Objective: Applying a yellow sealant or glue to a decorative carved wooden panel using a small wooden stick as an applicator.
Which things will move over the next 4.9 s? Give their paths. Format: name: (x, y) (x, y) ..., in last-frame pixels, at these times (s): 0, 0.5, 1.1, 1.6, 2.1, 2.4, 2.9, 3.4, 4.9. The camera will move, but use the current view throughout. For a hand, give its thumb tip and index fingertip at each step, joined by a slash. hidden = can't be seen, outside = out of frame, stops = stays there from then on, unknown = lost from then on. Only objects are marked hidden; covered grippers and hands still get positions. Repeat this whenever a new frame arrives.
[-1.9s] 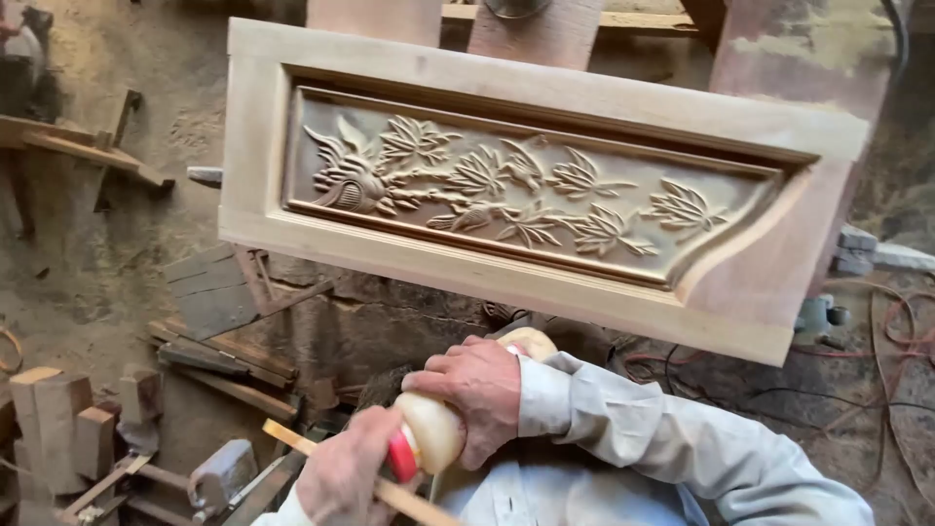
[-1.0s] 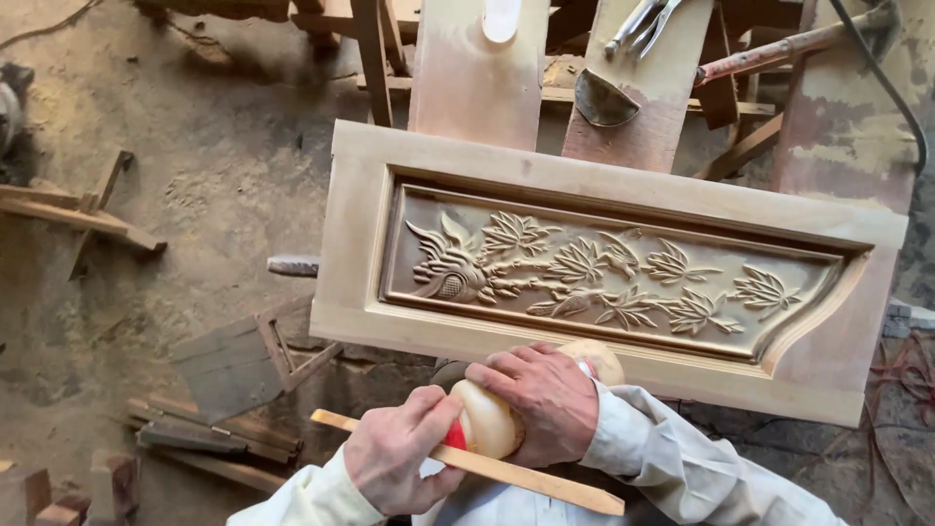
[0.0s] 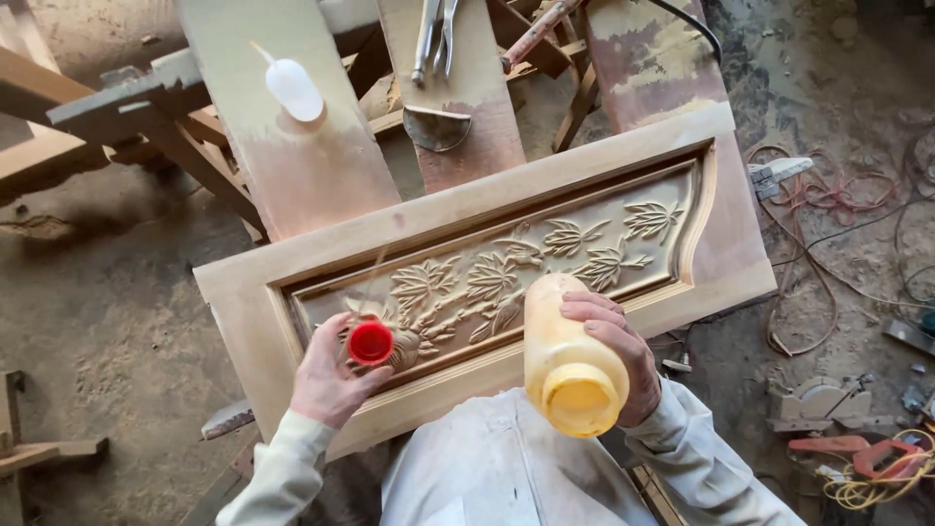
plastic jar of yellow glue: (570, 351) (582, 299) (665, 276) (678, 291) (693, 296) (720, 301) (706, 293) (685, 285) (639, 270)
flat wooden applicator stick: (365, 292) (454, 468) outside (585, 504) (668, 508) (682, 512) (648, 514) (634, 501) (437, 311)
left hand: (385, 362)/(347, 317) outside outside (597, 508)/(607, 519) (681, 432)/(700, 424) (694, 436)/(723, 428) (678, 438)/(702, 421) (647, 422)/(673, 417) (382, 323)/(385, 314)
right hand: (552, 385)/(589, 330) (567, 342)/(597, 280) (640, 334)/(693, 251) (653, 328)/(713, 272) (677, 324)/(737, 284) (701, 333)/(767, 285) (719, 326)/(750, 282) (689, 318)/(723, 267) (604, 303)/(649, 227)

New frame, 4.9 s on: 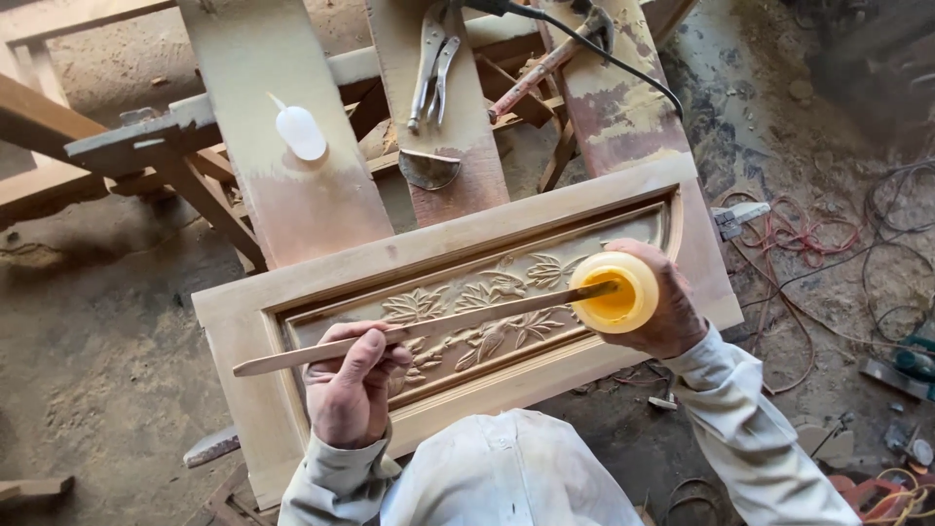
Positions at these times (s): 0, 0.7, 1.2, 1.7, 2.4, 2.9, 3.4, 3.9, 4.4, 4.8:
plastic jar of yellow glue: (614, 291) (630, 268) (656, 260) (656, 264) (654, 270) stops
flat wooden applicator stick: (427, 327) (400, 290) (454, 303) (436, 320) (401, 287) (403, 278) (401, 282) (421, 275) (425, 273) (413, 274)
left hand: (374, 338)/(377, 329) (400, 298)/(396, 289) (444, 332)/(464, 301) (422, 342)/(426, 343) (372, 310)/(389, 286) (368, 307)/(390, 280) (367, 309)/(387, 284) (393, 298)/(414, 276) (396, 292)/(416, 273) (385, 298)/(405, 276)
right hand: (583, 323)/(620, 251) (595, 291)/(656, 239) (628, 290)/(684, 235) (624, 297)/(681, 243) (618, 303)/(681, 247) stops

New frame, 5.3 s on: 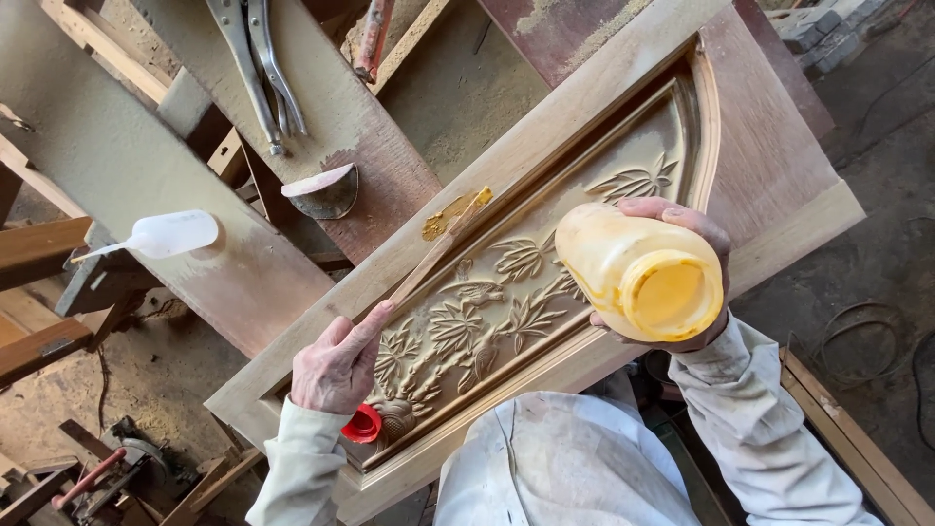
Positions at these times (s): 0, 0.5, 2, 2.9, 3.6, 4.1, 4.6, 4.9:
plastic jar of yellow glue: (638, 270) (641, 267) (645, 261) (685, 253) stops
flat wooden applicator stick: (394, 300) (399, 290) (418, 268) (368, 304) (374, 297) (341, 342) (416, 268) (467, 219)
left hand: (372, 336)/(391, 309) (374, 328)/(394, 301) (391, 305)/(411, 277) (345, 342)/(352, 314) (355, 335)/(361, 307) (326, 371)/(331, 343) (390, 303)/(402, 276) (436, 258)/(452, 228)
right hand: (601, 311)/(668, 199) (599, 311)/(675, 199) (593, 315)/(692, 203) (632, 312)/(742, 207) stops

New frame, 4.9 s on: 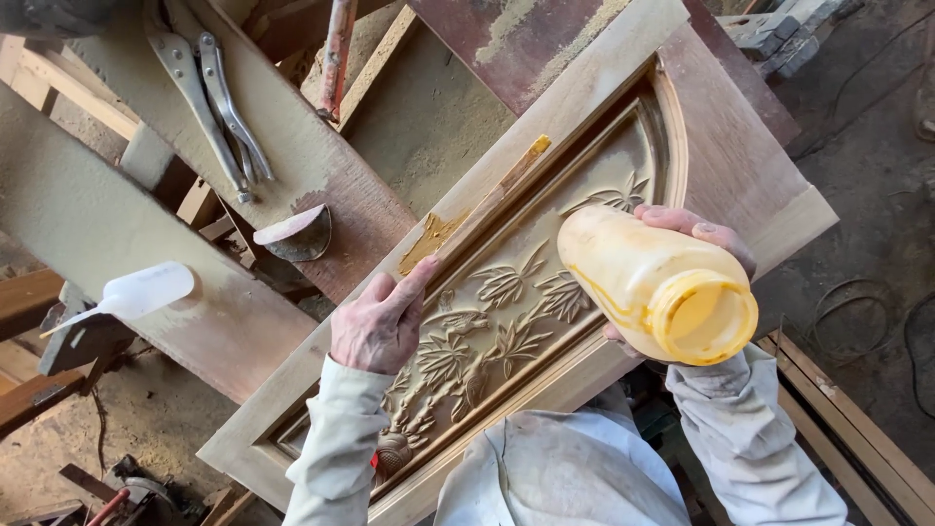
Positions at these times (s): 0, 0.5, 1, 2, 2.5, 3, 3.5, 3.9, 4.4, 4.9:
plastic jar of yellow glue: (656, 282) (663, 280) (667, 279) (667, 279) (671, 277) (706, 303) (864, 274) (914, 151) (906, 129) (899, 131)
flat wooden applicator stick: (443, 251) (441, 254) (451, 243) (448, 245) (444, 245) (414, 280) (463, 255) (481, 255) (497, 239) (504, 235)
left hand: (415, 293)/(428, 262) (417, 296)/(430, 264) (425, 286)/(439, 252) (423, 287)/(435, 254) (419, 284)/(433, 254) (400, 322)/(414, 290) (448, 295)/(459, 264) (470, 291)/(473, 259) (486, 281)/(487, 246) (489, 273)/(495, 239)
right hand: (605, 347)/(702, 235) (611, 342)/(708, 233) (615, 340)/(712, 229) (616, 337)/(711, 231) (617, 337)/(716, 231) (623, 353)/(754, 250) (760, 315)/(928, 206) (836, 235)/outside (855, 213)/outside (825, 205)/outside

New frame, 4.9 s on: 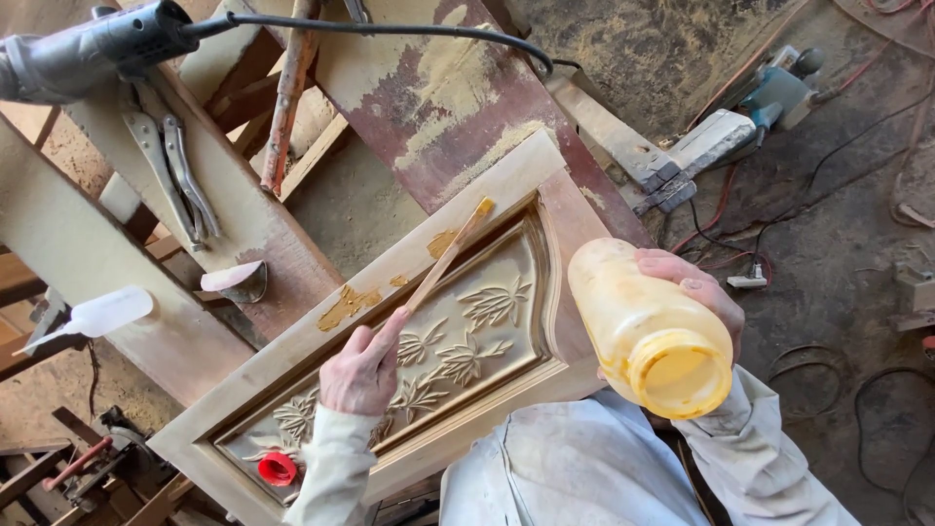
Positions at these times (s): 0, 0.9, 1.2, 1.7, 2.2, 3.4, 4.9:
flat wooden applicator stick: (409, 307) (374, 335) (399, 286) (413, 277) (405, 283) (391, 311) (384, 332)
left hand: (391, 338)/(399, 310) (359, 365)/(366, 338) (376, 319)/(386, 293) (393, 310)/(411, 288) (384, 316)/(402, 293) (373, 340)/(391, 319) (362, 362)/(375, 341)
right hand: (594, 369)/(686, 293) (594, 371)/(685, 293) (597, 373)/(691, 296) (604, 388)/(681, 286) (599, 392)/(680, 290) (590, 394)/(672, 285) (602, 387)/(691, 293)

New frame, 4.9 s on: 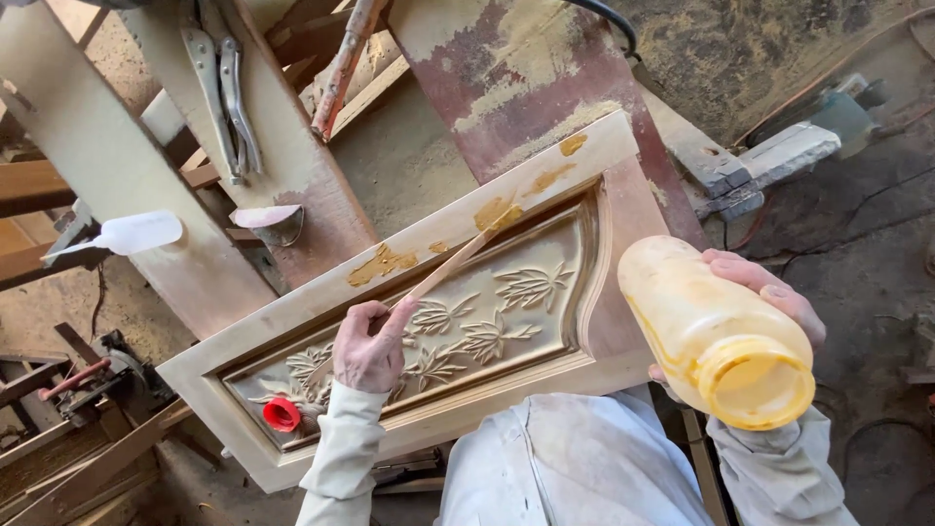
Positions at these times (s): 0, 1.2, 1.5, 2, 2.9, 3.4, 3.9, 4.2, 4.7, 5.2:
plastic jar of yellow glue: (711, 327) (703, 341) (639, 372) (565, 393) (575, 373) (595, 357) (538, 377) (537, 376) (537, 378) (523, 385)
flat wooden applicator stick: (413, 295) (329, 344) (317, 354) (326, 335) (326, 359) (278, 372) (262, 378) (264, 373) (267, 374) (276, 375)
left hand: (386, 322)/(404, 302) (318, 369)/(319, 356) (308, 375)/(309, 361) (315, 354)/(316, 339) (309, 381)/(307, 366) (275, 393)/(271, 370) (260, 400)/(257, 375) (264, 387)/(262, 365) (269, 383)/(266, 363) (272, 384)/(274, 365)
right hand: (647, 384)/(772, 302) (716, 330)/(702, 277) (642, 345)/(708, 228) (544, 391)/(593, 261) (552, 390)/(575, 319) (583, 304)/(552, 328) (505, 401)/(560, 356) (506, 393)/(557, 355) (503, 405)/(558, 353) (491, 396)/(546, 356)

